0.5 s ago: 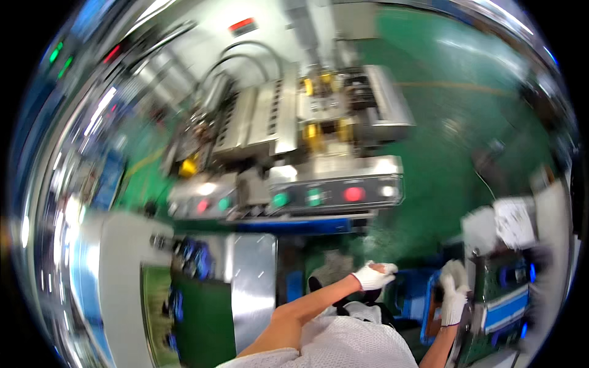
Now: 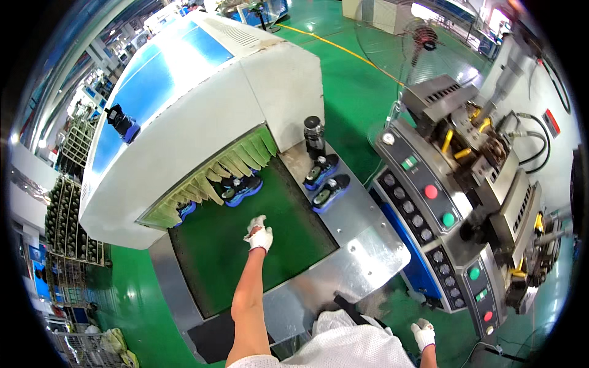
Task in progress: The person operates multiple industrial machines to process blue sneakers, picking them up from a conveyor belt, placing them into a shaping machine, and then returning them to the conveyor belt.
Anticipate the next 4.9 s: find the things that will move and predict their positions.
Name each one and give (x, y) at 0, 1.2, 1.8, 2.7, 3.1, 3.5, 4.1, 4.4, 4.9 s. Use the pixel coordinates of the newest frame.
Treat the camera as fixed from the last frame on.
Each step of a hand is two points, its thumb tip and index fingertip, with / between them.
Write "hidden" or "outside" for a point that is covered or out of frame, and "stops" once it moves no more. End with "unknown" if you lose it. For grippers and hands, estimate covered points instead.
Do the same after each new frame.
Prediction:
blue and black sneaker: (241, 189) (381, 265) (496, 236) (503, 205) (456, 139) (455, 143) (463, 134) (463, 134) hidden
blue and black sneaker: hidden (488, 131) (488, 131) (475, 123) (385, 196) (339, 254) (347, 207) stops
left hand: (269, 230)/(263, 219) (387, 250)/(391, 233) (457, 147)/(459, 136) (464, 126)/(459, 105) (373, 213)/(365, 192) (344, 270)/(331, 259) (353, 220)/(340, 208) (335, 220)/(330, 213) (180, 214)/(178, 213)
right hand: (412, 327)/(420, 321) (404, 267)/(388, 255) (495, 256)/(479, 242) (493, 231)/(489, 227) (456, 133)/(458, 133) (451, 138)/(452, 138) (422, 228)/(432, 206) (426, 237)/(439, 209) (426, 295)/(443, 278)

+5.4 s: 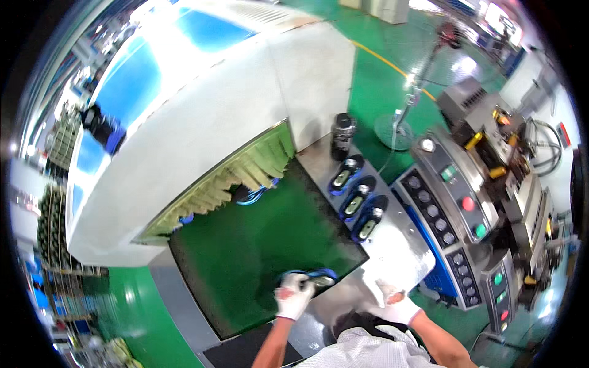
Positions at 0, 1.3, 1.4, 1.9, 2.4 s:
blue and black sneaker: (309, 281) (505, 330) (503, 324) (534, 237) (530, 238)
blue and black sneaker: hidden (519, 233) (518, 228) (528, 265) (412, 276)
left hand: (308, 284)/(304, 279) (517, 239)/(515, 222) (518, 231)/(516, 222) (504, 269)/(506, 250) (394, 284)/(379, 271)
right hand: (369, 310)/(374, 286) (487, 340)/(492, 335) (481, 339)/(487, 333) (533, 237)/(528, 240) (527, 235)/(526, 240)

